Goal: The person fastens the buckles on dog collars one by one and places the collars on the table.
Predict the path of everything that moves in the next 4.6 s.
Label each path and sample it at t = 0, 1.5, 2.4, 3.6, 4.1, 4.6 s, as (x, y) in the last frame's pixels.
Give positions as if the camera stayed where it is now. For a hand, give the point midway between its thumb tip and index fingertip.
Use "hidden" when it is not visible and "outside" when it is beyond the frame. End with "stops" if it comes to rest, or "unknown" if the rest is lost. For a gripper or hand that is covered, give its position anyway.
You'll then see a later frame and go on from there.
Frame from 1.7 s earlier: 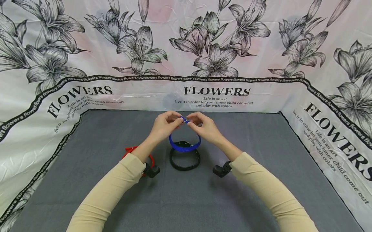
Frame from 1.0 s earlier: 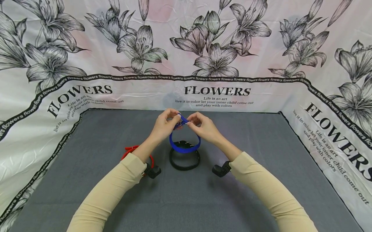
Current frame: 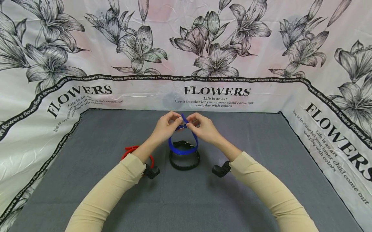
left hand: (185, 118) (185, 119) (186, 118) (174, 109) (179, 113) (179, 113)

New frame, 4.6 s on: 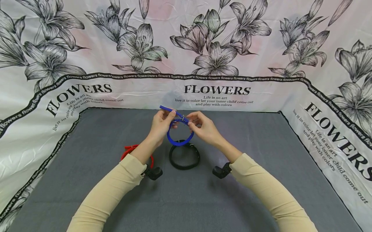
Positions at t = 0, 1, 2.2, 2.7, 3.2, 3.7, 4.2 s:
left hand: (179, 112) (181, 113) (186, 123) (185, 123) (184, 124) (183, 121) (185, 121)

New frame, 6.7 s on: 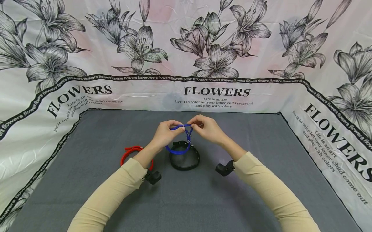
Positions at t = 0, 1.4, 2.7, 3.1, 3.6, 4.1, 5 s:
blue dog collar: (179, 140) (182, 140) (188, 135) (192, 134) (202, 138) (213, 144) (227, 154)
left hand: (187, 127) (188, 127) (184, 126) (187, 130) (197, 133) (206, 140) (220, 149)
right hand: (193, 125) (191, 127) (199, 130) (203, 130) (212, 134) (224, 140) (237, 149)

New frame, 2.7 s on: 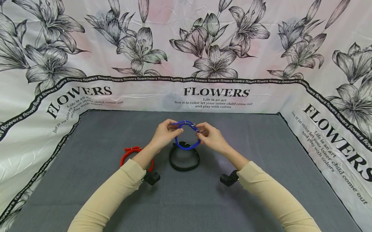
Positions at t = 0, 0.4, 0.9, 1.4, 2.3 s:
blue dog collar: (188, 135) (192, 135) (202, 138) (213, 145) (227, 155)
left hand: (184, 127) (186, 131) (196, 134) (206, 140) (220, 150)
right hand: (198, 131) (203, 131) (212, 134) (223, 140) (237, 149)

